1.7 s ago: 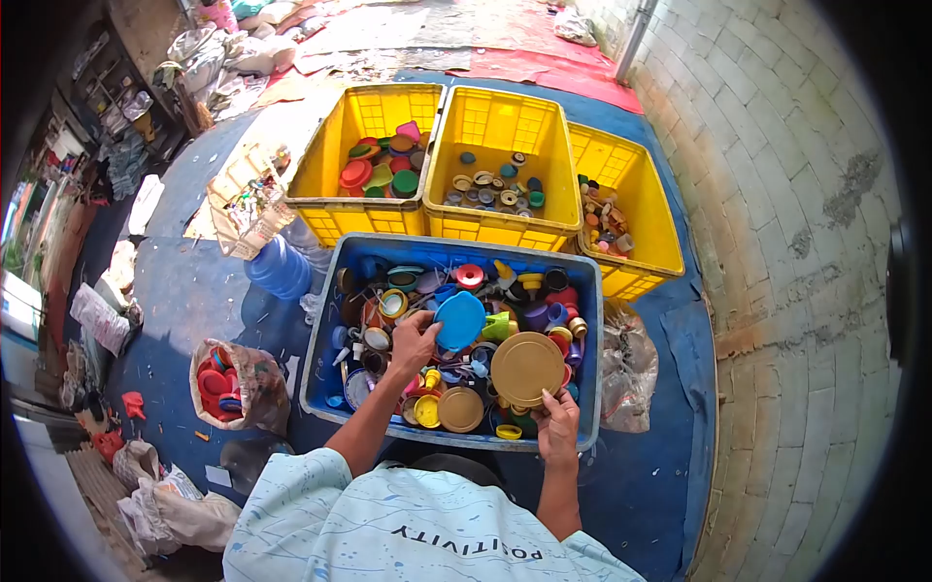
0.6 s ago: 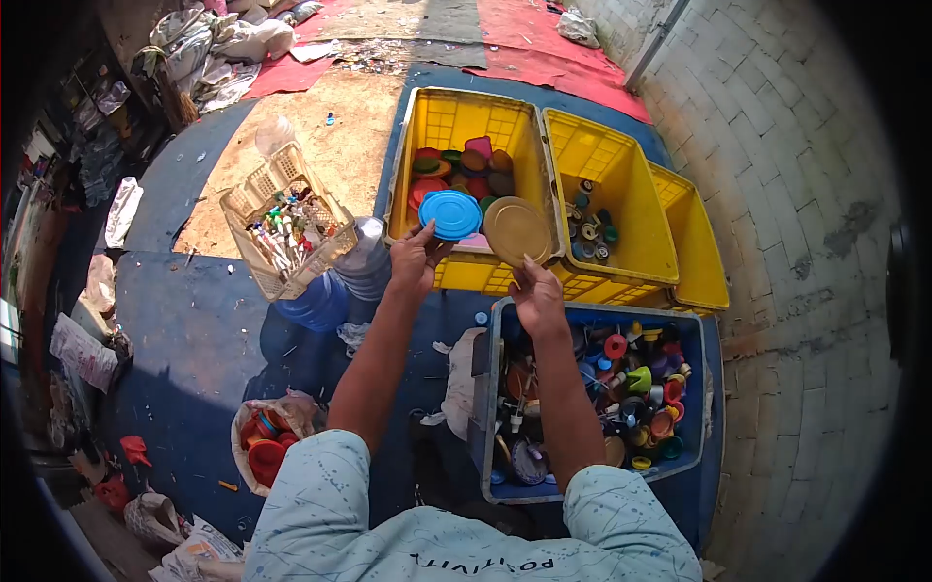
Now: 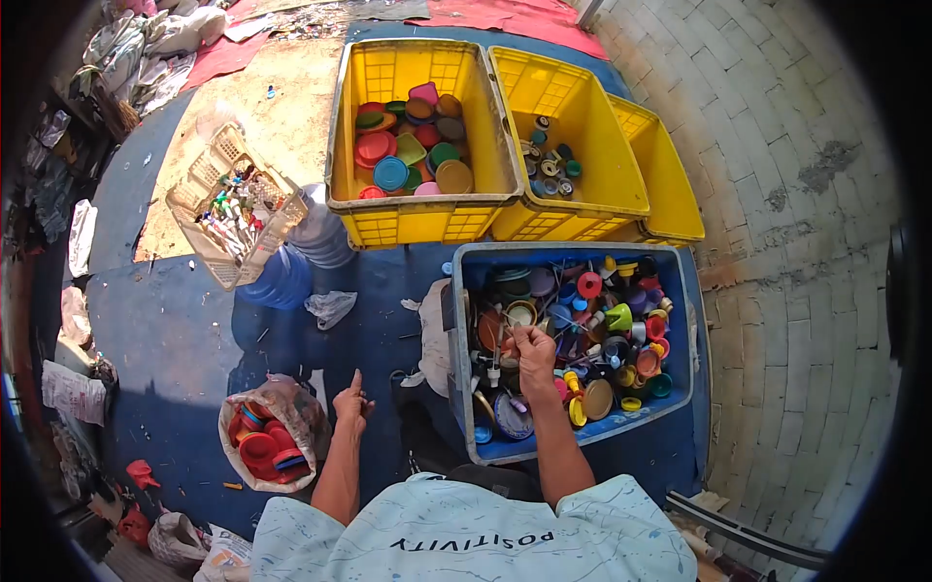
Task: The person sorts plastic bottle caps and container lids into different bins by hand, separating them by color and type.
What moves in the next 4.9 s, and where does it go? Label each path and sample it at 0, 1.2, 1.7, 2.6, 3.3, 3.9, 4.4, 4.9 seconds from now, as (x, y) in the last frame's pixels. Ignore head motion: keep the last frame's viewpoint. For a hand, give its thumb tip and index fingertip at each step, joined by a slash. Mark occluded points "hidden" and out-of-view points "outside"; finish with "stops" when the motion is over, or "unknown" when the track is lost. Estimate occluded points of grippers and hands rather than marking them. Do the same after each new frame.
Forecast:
pink bottle cap: (569, 400) (569, 400) (569, 400) (622, 399) (598, 412) (563, 419) (549, 415) (545, 409)
lime green spout cap: (619, 317) (619, 317) (619, 317) (619, 317) (619, 317) (619, 317) (617, 319) (663, 325)
left hand: (358, 370)/(359, 392) (523, 413)/(525, 414) (525, 408)/(525, 411) (587, 391)/(583, 386) (602, 402)/(599, 392) (558, 393)/(558, 394) (541, 399)/(543, 392) (539, 395)/(533, 384)
right hand: (517, 324)/(511, 332) (594, 400)/(596, 382) (559, 404)/(557, 379) (607, 408)/(619, 374) (599, 432)/(623, 377) (651, 351)/(655, 338) (629, 317)/(630, 314) (667, 344)/(660, 332)

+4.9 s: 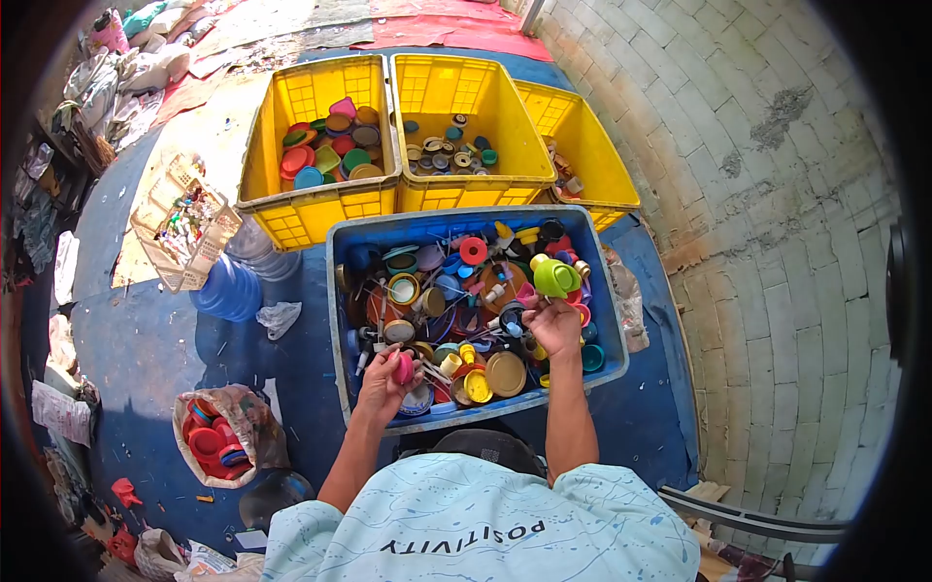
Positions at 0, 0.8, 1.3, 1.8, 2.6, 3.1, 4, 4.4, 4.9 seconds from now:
pink bottle cap: (403, 368) (505, 317) (609, 255) (626, 176) hidden hidden hidden hidden hidden
lime green spout cap: (555, 278) (596, 287) (652, 258) (645, 185) hidden hidden hidden hidden hidden
cream and gold cap: (582, 269) (582, 269) (582, 269) (582, 269) (582, 269) (582, 269) (594, 276) (618, 317) (629, 325)
left hand: (397, 354)/(397, 346) (510, 311)/(508, 304) (619, 246)/(612, 246) (630, 164)/(599, 186) (502, 317)/(511, 319) (478, 345)/(483, 342) (511, 336)/(506, 334) (556, 317)/(550, 301) (525, 295)/(518, 276)
right hand: (559, 297)/(549, 285) (615, 289)/(601, 281) (659, 268)/(656, 266) (651, 201)/(645, 198) (626, 290)/(625, 285) (595, 280)/(597, 272) (597, 282)/(607, 266) (634, 309)/(623, 303) (650, 316)/(636, 312)

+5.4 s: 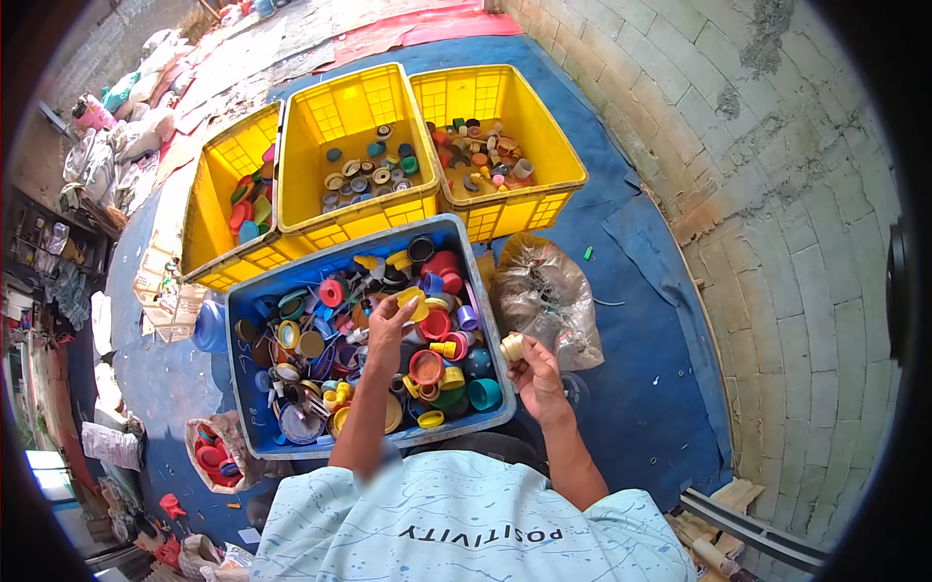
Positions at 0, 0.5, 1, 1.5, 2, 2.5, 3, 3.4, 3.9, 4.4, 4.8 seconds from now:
cream and gold cap: (513, 346) (547, 299) hidden hidden hidden hidden hidden hidden hidden hidden hidden
yellow bottle cap: (412, 304) (508, 258) (457, 145) hidden hidden hidden hidden hidden hidden hidden hidden
square green lid: hidden hidden hidden hidden hidden hidden hidden (338, 339) (378, 367) (439, 350) (450, 347)
round orange lid: (377, 317) (377, 317) (377, 317) (377, 317) (377, 317) (377, 317) (377, 317) (354, 343) (387, 368) (417, 367) (412, 380)
left hand: (414, 300)/(412, 294) (500, 246)/(508, 254) (480, 242)/(490, 252) (354, 391)/(369, 408) (292, 405)/(305, 411) (283, 411)/(292, 414) (296, 411)/(304, 413) (312, 386)/(324, 384) (326, 375)/(352, 363) (409, 363)/(406, 359) (393, 399)/(395, 390)
right hand: (527, 341)/(517, 338) (560, 288)/(549, 293) (540, 224)/(538, 218) (474, 316)/(475, 301) (378, 311)/(380, 305) (386, 301)/(386, 285) (376, 307)/(377, 287) (365, 345)/(360, 334) (405, 398)/(404, 384) (458, 353)/(463, 346) (480, 335)/(478, 333)

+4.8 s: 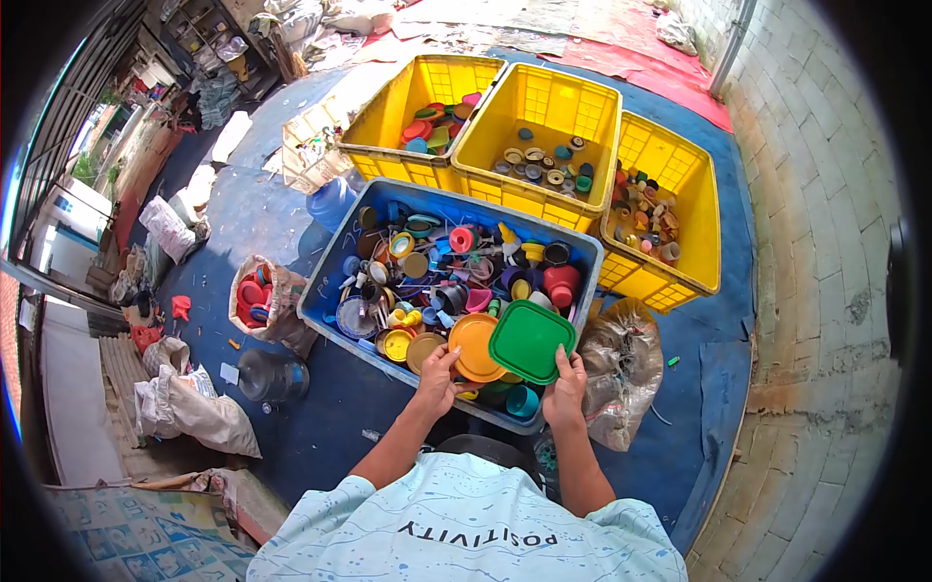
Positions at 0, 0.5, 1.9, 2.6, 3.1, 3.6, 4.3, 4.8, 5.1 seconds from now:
square green lid: (532, 342) (485, 317) (275, 199) (320, 149) (344, 139) (431, 113) (425, 160) (403, 154) (403, 154)
round orange lid: (479, 348) (387, 346) (250, 231) (298, 158) (312, 145) (384, 121) (392, 148) (381, 157) (381, 157)
left hand: (458, 348)/(464, 343) (350, 363)/(359, 356) (224, 237)/(227, 235) (271, 152)/(276, 153) (286, 136)/(290, 137) (362, 102)/(365, 104) (389, 121)/(389, 127) (319, 133)/(319, 146) (295, 189)/(294, 196)
right hand: (561, 349)/(561, 347) (494, 339)/(494, 331) (259, 205)/(262, 206) (296, 148)/(300, 150) (322, 132)/(325, 136) (424, 101)/(429, 105) (437, 140)/(448, 143) (346, 138)/(349, 150) (298, 199)/(299, 213)

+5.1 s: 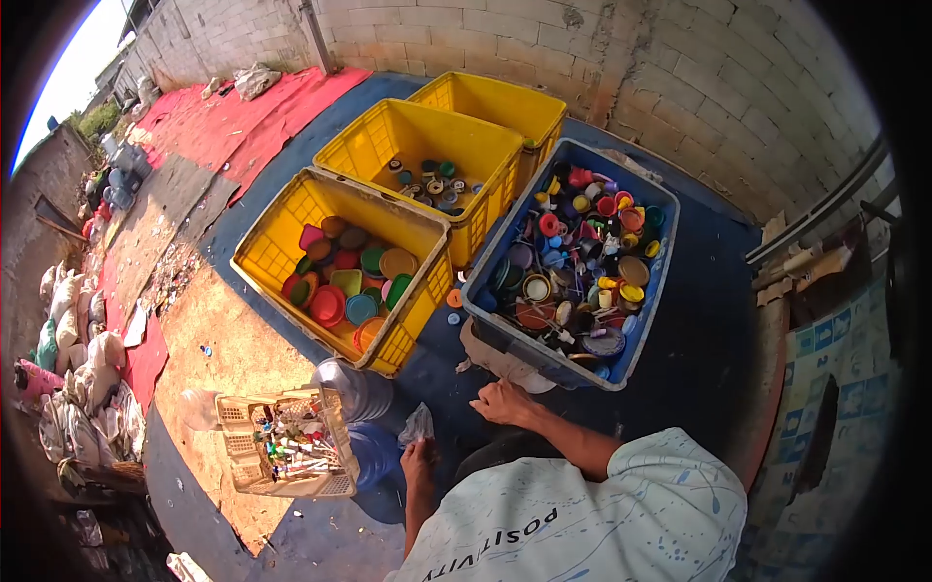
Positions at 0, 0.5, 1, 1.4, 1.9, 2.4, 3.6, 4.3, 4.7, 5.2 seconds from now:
lilac pump dispenser: hidden hidden hidden hidden hidden hidden hidden (617, 300) (657, 365) (634, 507)
black pump with clear tube: hidden hidden hidden hidden hidden hidden (615, 248) (619, 254) (615, 272) (616, 443)
left hand: (419, 437)/(427, 441) (464, 383)/(468, 386) (612, 339)/(610, 341) (593, 334)/(592, 335) (579, 338)/(579, 337) (608, 318)/(604, 321) (591, 328)/(586, 324) (630, 307)/(631, 307) (663, 353)/(662, 347) (648, 494)/(645, 486)
right hand: (471, 403)/(490, 405) (564, 395)/(576, 397) (682, 296)/(688, 303) (642, 290)/(642, 287) (601, 307)/(600, 307) (614, 276)/(613, 278) (637, 251)/(638, 261) (637, 259)/(640, 268) (630, 280)/(629, 287) (641, 446)/(630, 445)

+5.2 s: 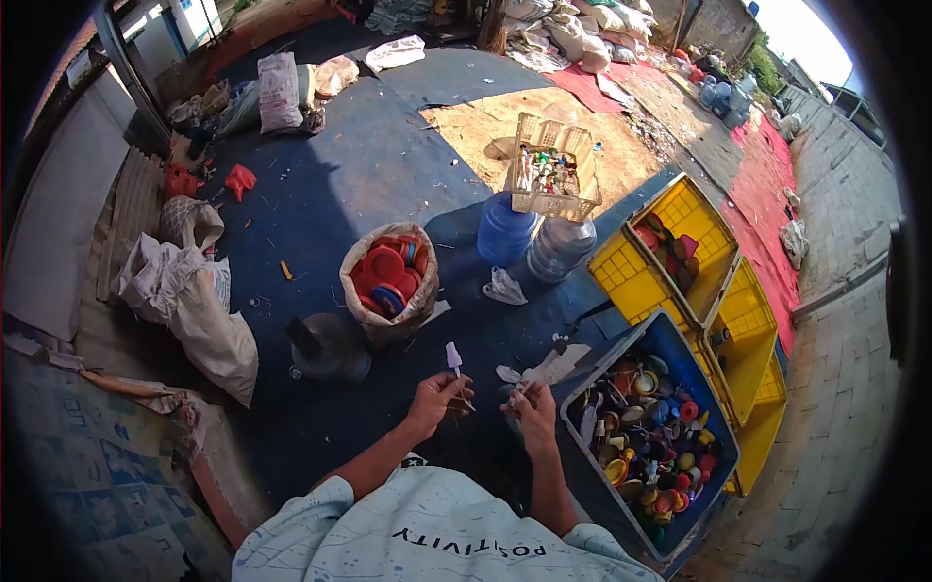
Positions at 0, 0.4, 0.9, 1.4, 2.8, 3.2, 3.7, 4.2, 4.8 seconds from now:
lilac pump dispenser: (454, 358) (391, 288) (475, 194) (525, 153) hidden hidden hidden hidden hidden
black pump with clear tube: (542, 367) (483, 293) (533, 188) (582, 182) hidden hidden hidden hidden hidden
left hand: (462, 378)/(468, 383) (400, 306)/(404, 313) (484, 207)/(485, 214) (532, 165)/(531, 167) (548, 180)/(544, 188) (503, 216)/(501, 225) (564, 285)/(557, 290) (618, 448)/(609, 452) (674, 466)/(668, 469)
right hand: (518, 395)/(522, 387) (458, 334)/(462, 328) (524, 211)/(524, 209) (570, 193)/(572, 195) (599, 187)/(600, 192) (565, 223)/(567, 228) (587, 343)/(593, 345) (564, 568)/(567, 567) (643, 532)/(646, 531)

